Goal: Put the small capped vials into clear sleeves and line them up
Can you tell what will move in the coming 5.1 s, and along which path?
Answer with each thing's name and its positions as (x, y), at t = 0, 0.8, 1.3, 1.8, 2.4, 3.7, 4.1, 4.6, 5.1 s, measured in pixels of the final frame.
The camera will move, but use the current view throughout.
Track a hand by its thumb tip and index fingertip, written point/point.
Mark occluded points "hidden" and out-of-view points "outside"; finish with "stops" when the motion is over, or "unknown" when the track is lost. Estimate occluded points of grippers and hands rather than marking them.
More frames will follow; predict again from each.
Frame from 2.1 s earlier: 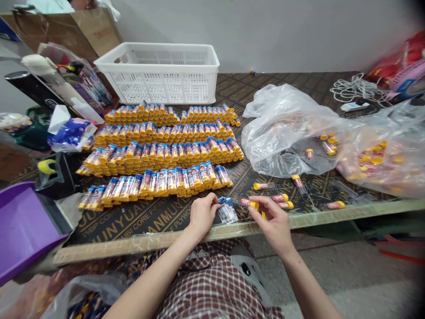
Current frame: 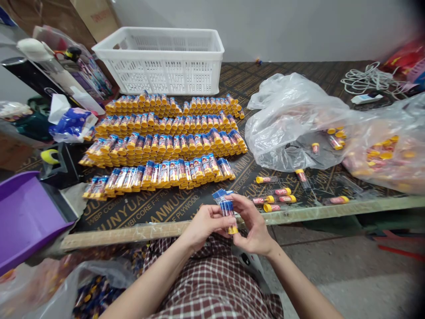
yellow-capped pink vial: (230, 219) (193, 165) hidden hidden hidden hidden hidden hidden hidden
yellow-capped pink vial: (265, 179) (262, 179) (260, 181) (256, 190) (246, 195) (221, 217) (224, 212) (225, 216) (226, 217)
clear sleeve with blue top: (228, 214) (193, 163) hidden hidden hidden hidden hidden hidden hidden
clear sleeve with blue top: hidden hidden hidden (223, 200) (220, 194) (214, 210) (219, 206) (225, 212) (225, 212)
left hand: (238, 222)/(236, 219) (203, 168)/(196, 158) (218, 183)/(214, 186) (217, 198)/(216, 200) (220, 195)/(210, 192) (225, 200)/(222, 200) (225, 201)/(219, 192) (230, 208)/(231, 208) (233, 210)/(230, 208)
right hand: (235, 232)/(232, 197) (258, 183)/(258, 173) (257, 184)/(257, 178) (260, 191)/(259, 183) (255, 205)/(254, 198) (234, 221)/(234, 199) (234, 219)/(234, 196) (233, 228)/(227, 195) (233, 230)/(231, 193)

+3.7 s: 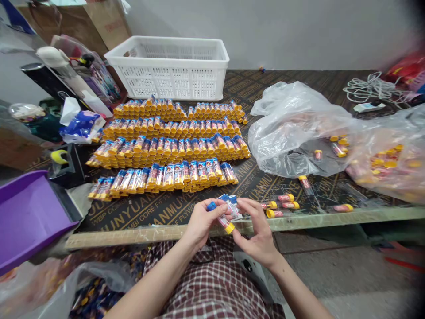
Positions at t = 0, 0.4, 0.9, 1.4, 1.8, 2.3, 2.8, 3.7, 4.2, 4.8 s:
yellow-capped pink vial: (224, 222) (228, 217) (229, 221) (229, 221) (227, 220) (155, 172) hidden hidden hidden hidden
yellow-capped pink vial: (285, 198) (285, 198) (285, 198) (285, 198) (285, 198) (284, 198) (268, 199) (259, 199) (246, 202) (234, 209)
clear sleeve with blue top: (218, 214) (223, 210) (228, 216) (229, 217) (226, 216) (157, 170) hidden hidden hidden hidden
clear sleeve with blue top: hidden hidden hidden hidden hidden hidden (222, 204) (224, 206) (218, 197) (220, 200)
left hand: (229, 205)/(226, 204) (228, 205)/(223, 196) (234, 212)/(234, 212) (236, 214)/(233, 212) (235, 212)/(232, 213) (167, 166)/(157, 161) (216, 200)/(219, 198) (219, 201)/(218, 204) (219, 200)/(214, 196) (210, 191)/(209, 197)
right hand: (237, 226)/(238, 203) (237, 224)/(238, 201) (236, 233)/(231, 199) (236, 235)/(235, 198) (232, 233)/(232, 197) (278, 190)/(277, 190) (261, 198)/(259, 195) (255, 200)/(257, 197) (251, 212)/(251, 203) (242, 221)/(240, 212)

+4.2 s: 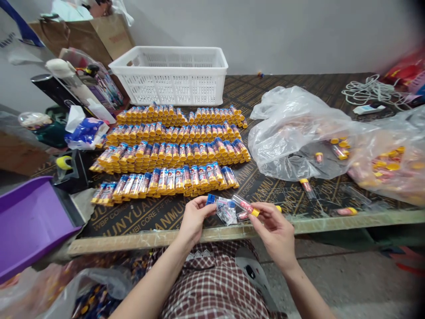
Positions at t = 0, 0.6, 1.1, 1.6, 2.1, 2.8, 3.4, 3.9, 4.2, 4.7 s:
yellow-capped pink vial: (246, 206) (235, 214) (227, 219) (233, 227) (230, 226) (132, 180) hidden hidden hidden hidden
yellow-capped pink vial: (244, 216) (244, 216) (244, 216) (244, 216) (244, 216) (244, 216) (247, 212) (251, 204) (260, 200) hidden
clear sleeve with blue top: (218, 201) (221, 204) (223, 208) (230, 220) (228, 220) (135, 178) hidden hidden hidden hidden
left hand: (220, 205)/(215, 200) (211, 195)/(210, 201) (228, 210)/(225, 205) (235, 218)/(234, 222) (237, 219)/(235, 222) (148, 170)/(141, 175) (218, 207)/(216, 209) (218, 207)/(217, 209) (221, 208)/(214, 207) (224, 213)/(218, 210)
right hand: (252, 216)/(252, 207) (243, 225)/(240, 216) (238, 226)/(238, 208) (238, 239)/(235, 203) (237, 238)/(239, 202) (252, 213)/(251, 201) (249, 213)/(248, 209) (252, 207)/(252, 202) (267, 204)/(264, 196) (386, 154)/(394, 148)

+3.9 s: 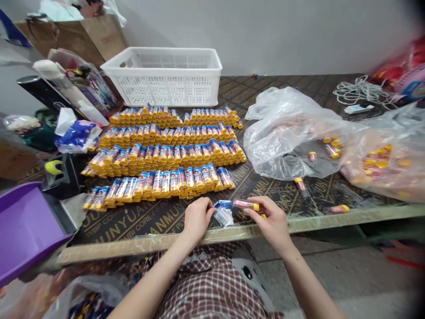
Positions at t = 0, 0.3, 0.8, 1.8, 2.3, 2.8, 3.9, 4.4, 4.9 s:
yellow-capped pink vial: (246, 205) (256, 201) hidden hidden hidden hidden hidden hidden hidden
yellow-capped pink vial: (268, 209) (268, 209) (268, 209) (268, 209) (268, 209) (268, 209) (267, 209) (256, 211) (260, 203)
yellow-capped pink vial: hidden hidden hidden (230, 210) (216, 226) (225, 228) (123, 183) hidden hidden
clear sleeve with blue top: (220, 214) (222, 211) (222, 209) (206, 202) (209, 209) (224, 224) (122, 181) hidden hidden
left hand: (214, 208)/(213, 211) (217, 210)/(210, 209) (220, 214)/(215, 211) (201, 197)/(200, 204) (215, 208)/(213, 204) (230, 225)/(230, 223) (130, 176)/(122, 177) (190, 198)/(189, 201) (213, 207)/(212, 210)
right hand: (248, 208)/(248, 203) (262, 204)/(259, 197) (375, 153)/(382, 146) (237, 223)/(232, 211) (225, 234)/(221, 220) (232, 240)/(226, 205) (263, 215)/(260, 208) (253, 209)/(253, 208) (259, 205)/(261, 202)

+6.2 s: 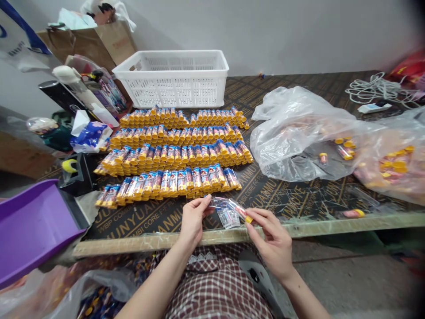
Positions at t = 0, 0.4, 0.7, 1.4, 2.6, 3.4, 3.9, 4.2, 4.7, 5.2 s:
yellow-capped pink vial: (241, 213) (230, 219) (234, 229) (235, 232) hidden hidden hidden hidden hidden hidden
yellow-capped pink vial: (271, 222) (271, 222) (271, 222) (271, 222) (267, 205) (260, 206) (249, 213) (247, 213) (232, 219) (235, 232)
clear sleeve with blue top: (220, 203) (220, 207) (231, 221) (233, 225) hidden hidden hidden hidden hidden hidden
clear sleeve with blue top: hidden hidden hidden hidden hidden (227, 213) (223, 205) (223, 205) (220, 207) (233, 223)
left hand: (213, 196)/(212, 202) (225, 205)/(222, 199) (237, 220)/(238, 217) (240, 224)/(240, 222) (211, 190)/(206, 196) (222, 209)/(221, 212) (221, 204)/(216, 203) (215, 199)/(214, 204) (220, 203)/(216, 200) (239, 223)/(238, 222)
right hand: (250, 226)/(245, 214) (241, 229)/(233, 217) (240, 239)/(236, 205) (241, 244)/(240, 207) (268, 206)/(265, 201) (261, 208)/(259, 198) (256, 223)/(255, 213) (256, 225)/(254, 215) (245, 232)/(237, 223) (241, 244)/(237, 209)

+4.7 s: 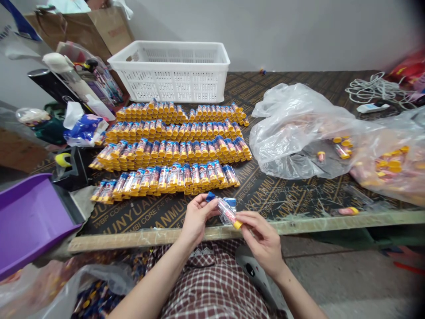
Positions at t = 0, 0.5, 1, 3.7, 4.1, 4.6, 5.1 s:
yellow-capped pink vial: (230, 215) (234, 229) (230, 229) hidden hidden hidden hidden
yellow-capped pink vial: hidden hidden hidden (249, 198) (255, 203) (242, 202) (238, 205)
clear sleeve with blue top: (218, 204) (231, 220) (227, 221) hidden hidden hidden hidden
left hand: (219, 199)/(214, 197) (237, 219)/(236, 218) (237, 222)/(232, 222) (220, 194)/(220, 197) (219, 202)/(221, 204) (219, 192)/(215, 192) (210, 188)/(209, 193)
right hand: (243, 228)/(235, 219) (238, 240)/(235, 205) (235, 241)/(238, 203) (248, 203)/(249, 198) (256, 207)/(252, 202) (249, 213)/(245, 204) (244, 218)/(241, 206)

